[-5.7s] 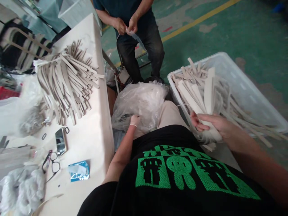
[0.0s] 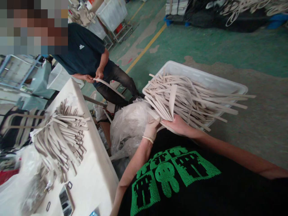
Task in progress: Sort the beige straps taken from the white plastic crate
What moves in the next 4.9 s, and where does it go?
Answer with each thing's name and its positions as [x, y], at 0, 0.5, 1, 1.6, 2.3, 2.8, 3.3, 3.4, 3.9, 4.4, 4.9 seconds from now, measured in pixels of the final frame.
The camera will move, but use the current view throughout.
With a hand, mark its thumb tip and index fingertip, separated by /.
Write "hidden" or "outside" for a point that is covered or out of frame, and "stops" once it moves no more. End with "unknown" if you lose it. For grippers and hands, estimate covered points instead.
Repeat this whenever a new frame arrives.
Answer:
bundle of beige straps: [166, 108] [166, 110] [166, 112] [168, 103] [188, 104] [173, 109] [168, 100] [169, 100] [174, 89] [206, 65] [189, 47]
single beige strap: [163, 123] [162, 125] [167, 129] [158, 123] [163, 130] [150, 140] [163, 131] [164, 131] [163, 123] [173, 112] [184, 83]
left hand: [158, 117]/[159, 118] [154, 116]/[153, 117] [154, 116]/[153, 117] [154, 118]/[156, 119] [142, 118]/[153, 115] [131, 112]/[135, 109] [161, 121]/[162, 117] [164, 122]/[162, 117] unknown
right hand: [162, 122]/[163, 124] [161, 125]/[163, 127] [163, 125]/[163, 125] [160, 119]/[160, 120] [173, 128]/[177, 132] [167, 126]/[176, 132] [157, 115]/[164, 117] [157, 115]/[164, 117] [162, 107]/[166, 106] [179, 97]/[181, 93] [186, 64]/[186, 63]

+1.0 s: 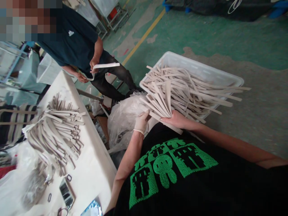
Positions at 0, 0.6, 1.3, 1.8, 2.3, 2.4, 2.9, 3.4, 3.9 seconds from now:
bundle of beige straps: [164, 105] [166, 96] [186, 95] [171, 101] [166, 92] [167, 92] [173, 79] [209, 50] [190, 32]
single beige strap: [165, 122] [155, 116] [160, 122] [148, 133] [161, 124] [161, 124] [161, 115] [171, 104] [183, 74]
left hand: [151, 109]/[151, 111] [152, 111]/[153, 112] [140, 111]/[151, 108] [128, 105]/[132, 102] [158, 113]/[159, 110] [161, 115]/[160, 110] unknown
right hand: [160, 118]/[160, 118] [157, 112]/[158, 113] [170, 120]/[175, 124] [165, 119]/[173, 125] [154, 108]/[161, 109] [155, 107]/[162, 109] [160, 99]/[163, 98] [177, 87]/[180, 83] [186, 53]/[186, 52]

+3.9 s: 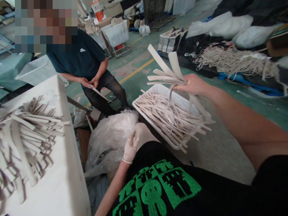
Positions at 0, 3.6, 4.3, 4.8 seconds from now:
bundle of beige straps: [176, 77] hidden [129, 100] [129, 97]
single beige strap: hidden hidden [131, 117] [130, 111]
clear plastic sleeve: hidden [120, 141] [124, 129] [126, 127]
left hand: [139, 137]/[136, 131] [118, 140]/[119, 139] [125, 142]/[129, 142] [132, 146]/[133, 149]

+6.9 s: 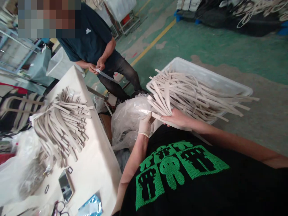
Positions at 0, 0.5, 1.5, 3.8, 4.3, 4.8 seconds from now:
bundle of beige straps: [163, 103] [167, 108] [170, 106] [193, 112] [212, 115] [186, 104]
single beige strap: [170, 123] [168, 123] [169, 122] [182, 126] [190, 121] [182, 126]
clear plastic sleeve: [150, 113] [152, 114] [153, 112] [171, 110] [177, 105] [172, 112]
left hand: [152, 111]/[153, 113] [156, 111]/[158, 112] [157, 110]/[158, 112] [175, 108]/[176, 109] [187, 110]/[186, 116] [177, 114]/[176, 115]
right hand: [160, 118]/[162, 121] [163, 119]/[165, 123] [165, 118]/[167, 122] [182, 124]/[179, 119] [192, 127]/[189, 121] [179, 119]/[181, 122]

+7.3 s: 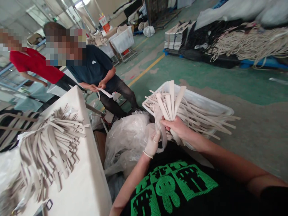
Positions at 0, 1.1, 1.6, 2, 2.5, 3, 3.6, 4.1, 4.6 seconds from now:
bundle of beige straps: [171, 108] [206, 56] [202, 82] [198, 70] [153, 116] [142, 132] [148, 131] [150, 126] [150, 127]
single beige strap: [162, 131] [174, 99] [177, 91] hidden hidden hidden hidden hidden hidden
left hand: [160, 129]/[166, 129] [152, 130]/[151, 126] [148, 140]/[146, 138] [147, 141]/[145, 138] [144, 136]/[147, 130] [139, 136]/[140, 136] [141, 136]/[144, 136] [133, 141]/[130, 142] [132, 137]/[133, 138]
right hand: [159, 121]/[163, 123] [186, 75]/[187, 75] [189, 80]/[186, 80] [194, 78]/[190, 77] [156, 125]/[155, 132] [142, 144]/[149, 148] [145, 141]/[152, 144] [149, 136]/[152, 137] [148, 137]/[150, 137]

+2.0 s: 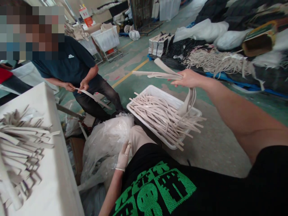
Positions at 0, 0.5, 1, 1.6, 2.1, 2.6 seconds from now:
bundle of beige straps: [176, 77] [135, 120] [125, 136] [131, 134] [134, 129] [133, 130]
left hand: [130, 145]/[129, 141] [127, 140]/[130, 134] [121, 141]/[123, 141] [124, 141]/[127, 140] [115, 146]/[113, 147] [115, 141]/[116, 142]
right hand: [172, 84]/[170, 82] [137, 130]/[137, 136] [124, 149]/[132, 152] [128, 146]/[135, 147] [132, 140]/[135, 141] [131, 140]/[133, 141]

